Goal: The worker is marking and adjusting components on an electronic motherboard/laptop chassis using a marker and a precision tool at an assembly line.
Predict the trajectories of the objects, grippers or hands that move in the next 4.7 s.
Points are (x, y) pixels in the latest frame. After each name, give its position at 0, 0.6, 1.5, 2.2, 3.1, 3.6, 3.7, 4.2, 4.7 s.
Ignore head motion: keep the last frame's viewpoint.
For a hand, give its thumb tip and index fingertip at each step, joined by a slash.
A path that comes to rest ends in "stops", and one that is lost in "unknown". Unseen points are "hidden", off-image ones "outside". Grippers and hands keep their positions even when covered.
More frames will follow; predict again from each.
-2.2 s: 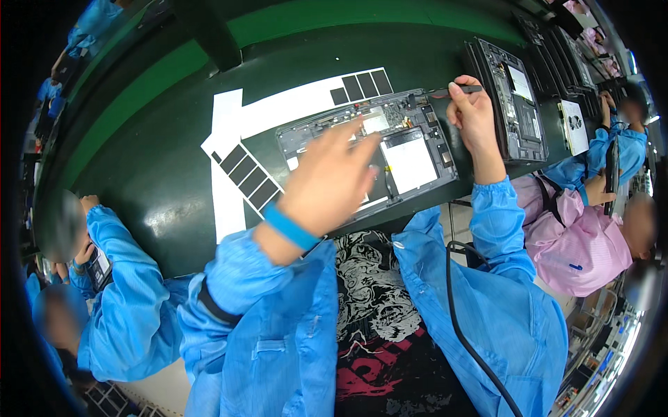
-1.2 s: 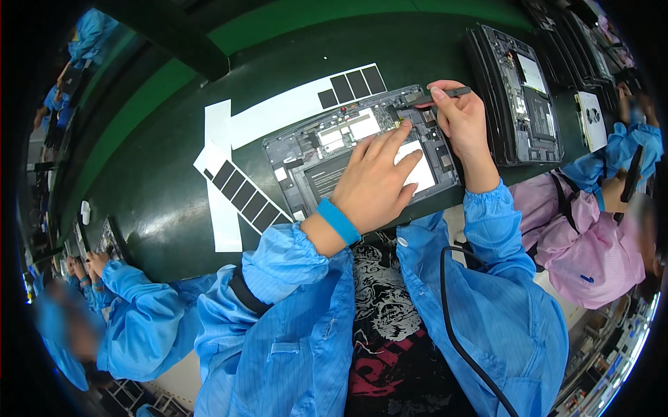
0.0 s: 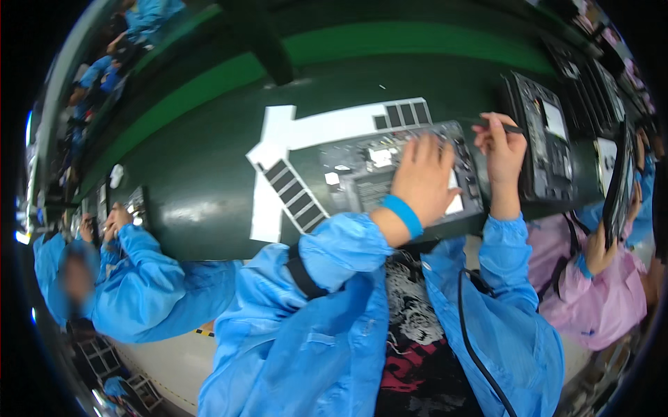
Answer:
black tweezers: (501, 127) (419, 106) (418, 101) (414, 102) (418, 101) (448, 125) (441, 128) (445, 131) (438, 132)
left hand: (459, 189)/(448, 146) (397, 155)/(381, 133) (383, 158)/(371, 138) (389, 159)/(384, 138) (389, 156)/(384, 135) (367, 127)/(365, 125) (374, 133)/(369, 140) (391, 146)/(383, 155) (396, 145)/(381, 150)
right hand: (490, 117)/(480, 113) (406, 100)/(410, 107) (405, 103)/(405, 107) (403, 103)/(399, 105) (407, 98)/(400, 94) (438, 118)/(426, 113) (434, 122)/(422, 117) (435, 126)/(424, 121) (429, 126)/(421, 124)

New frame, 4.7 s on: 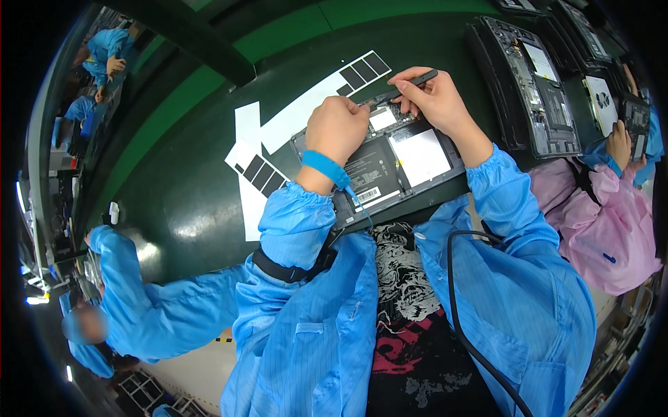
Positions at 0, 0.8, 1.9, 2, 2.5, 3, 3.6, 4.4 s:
black tweezers: (408, 87) (409, 87) (428, 76) (427, 70) (472, 126) hidden hidden (576, 108)
open laptop chassis: (380, 160) (380, 160) (380, 160) (380, 160) (379, 154) (189, 169) (136, 244) (136, 244)
left hand: (367, 109)/(355, 118) (367, 110)/(351, 119) (373, 110)/(344, 115) (372, 113)/(340, 114) (342, 188)/(308, 159) (170, 219)/(152, 212) (181, 176)/(177, 153) (540, 115)/(504, 67)
right hand: (398, 83)/(389, 82) (396, 88)/(390, 88) (413, 71)/(407, 75) (424, 61)/(414, 65) (463, 126)/(458, 110) (231, 150)/(222, 134) (302, 89)/(297, 77) (564, 103)/(564, 100)

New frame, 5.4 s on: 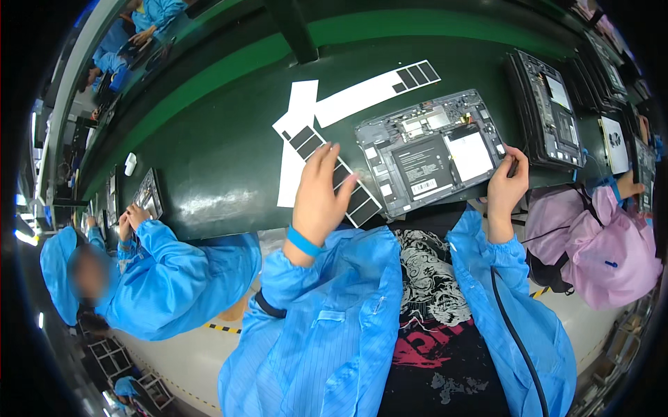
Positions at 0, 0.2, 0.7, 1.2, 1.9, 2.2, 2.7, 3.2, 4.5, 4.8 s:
black tweezers: (512, 168) (515, 157) (326, 103) (324, 108) (435, 112) (433, 111) (434, 112) (450, 96) (332, 112) (333, 107)
white strip with many black stickers: (327, 167) (328, 177) (332, 178) (334, 178) (309, 161) stops
blank white backing strip: (295, 144) (295, 144) (304, 126) (302, 138) (290, 132) stops
left hand: (357, 178)/(340, 145) (347, 204)/(336, 173) (334, 172)/(323, 145) (340, 173)/(328, 147) (377, 182)/(369, 151) (401, 171)/(388, 139) (417, 165)/(398, 125) (421, 168)/(396, 125) (336, 166)/(317, 137) (335, 165)/(318, 137)
right hand: (507, 153)/(506, 147) (498, 159)/(503, 150) (318, 103)/(321, 108) (315, 103)/(311, 104) (433, 104)/(426, 106) (430, 105)/(423, 108) (430, 107)/(424, 109) (453, 86)/(439, 90) (320, 111)/(320, 111) (323, 105)/(327, 110)

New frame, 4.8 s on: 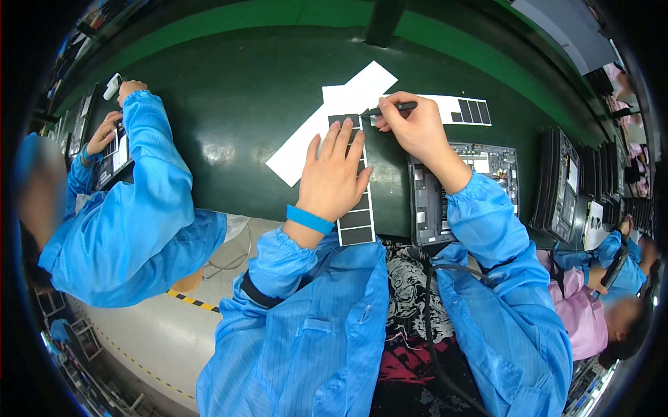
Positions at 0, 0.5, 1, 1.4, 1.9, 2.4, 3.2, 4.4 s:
black tweezers: (390, 108) (390, 113) (393, 115) (382, 124) (535, 158) (523, 158) (514, 162) (536, 138)
right hand: (382, 102)/(380, 108) (379, 108)/(373, 102) (377, 113)/(372, 107) (378, 123)/(371, 108) (539, 153)/(532, 148) (527, 152)/(528, 151) (520, 155)/(523, 155) (527, 129)/(518, 129)

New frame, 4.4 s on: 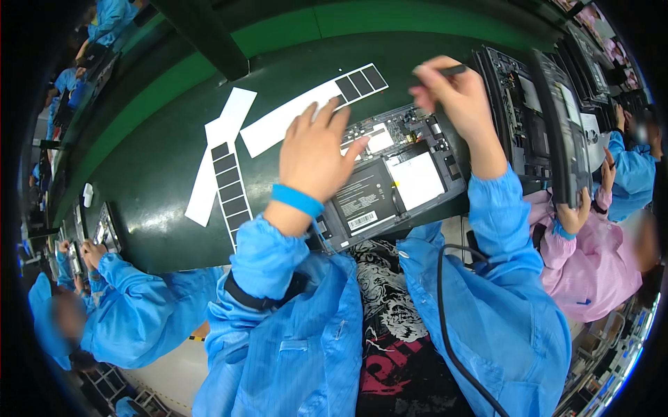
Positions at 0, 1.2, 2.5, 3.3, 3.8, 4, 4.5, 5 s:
black tweezers: (444, 73) (378, 71) (408, 101) (402, 105) (404, 105) (403, 106) (408, 104) (425, 87)
left hand: (368, 140)/(350, 104) (357, 132)/(341, 108) (360, 135)/(351, 145) (353, 133)/(346, 141) (358, 130)/(343, 139) (361, 129)/(342, 140) (356, 127)/(326, 143) (373, 128)/(329, 127)
right hand: (423, 69)/(417, 75) (364, 69)/(356, 66) (394, 99)/(384, 93) (390, 107)/(384, 98) (391, 108)/(386, 102) (391, 109)/(387, 104) (397, 102)/(394, 103) (414, 79)/(411, 86)

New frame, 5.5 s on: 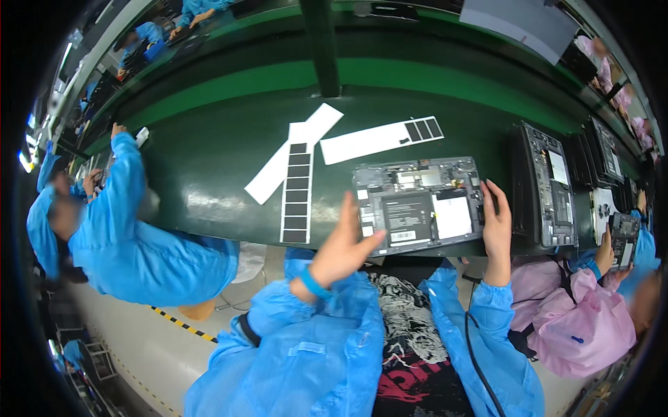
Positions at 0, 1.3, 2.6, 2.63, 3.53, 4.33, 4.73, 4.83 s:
black tweezers: hidden hidden hidden hidden (335, 140) (331, 144) (339, 139) (368, 134)
open laptop chassis: (420, 205) (150, 170) stops
open laptop chassis: (551, 186) (547, 188) (414, 205) (414, 205) (397, 200) stops
white strip with many black stickers: (297, 182) (297, 182) (297, 182) (297, 182) (313, 202) stops
left hand: (377, 233)/(349, 193) (537, 221)/(519, 180) (350, 177)/(352, 157) (334, 186)/(337, 167) (326, 195)/(321, 168) stops
right hand: (490, 196)/(487, 183) (567, 202)/(571, 197) (475, 220)/(486, 217) (476, 220)/(489, 216) (327, 141)/(329, 146) (322, 143)/(326, 146) (330, 137)/(328, 133) (359, 129)/(356, 125)

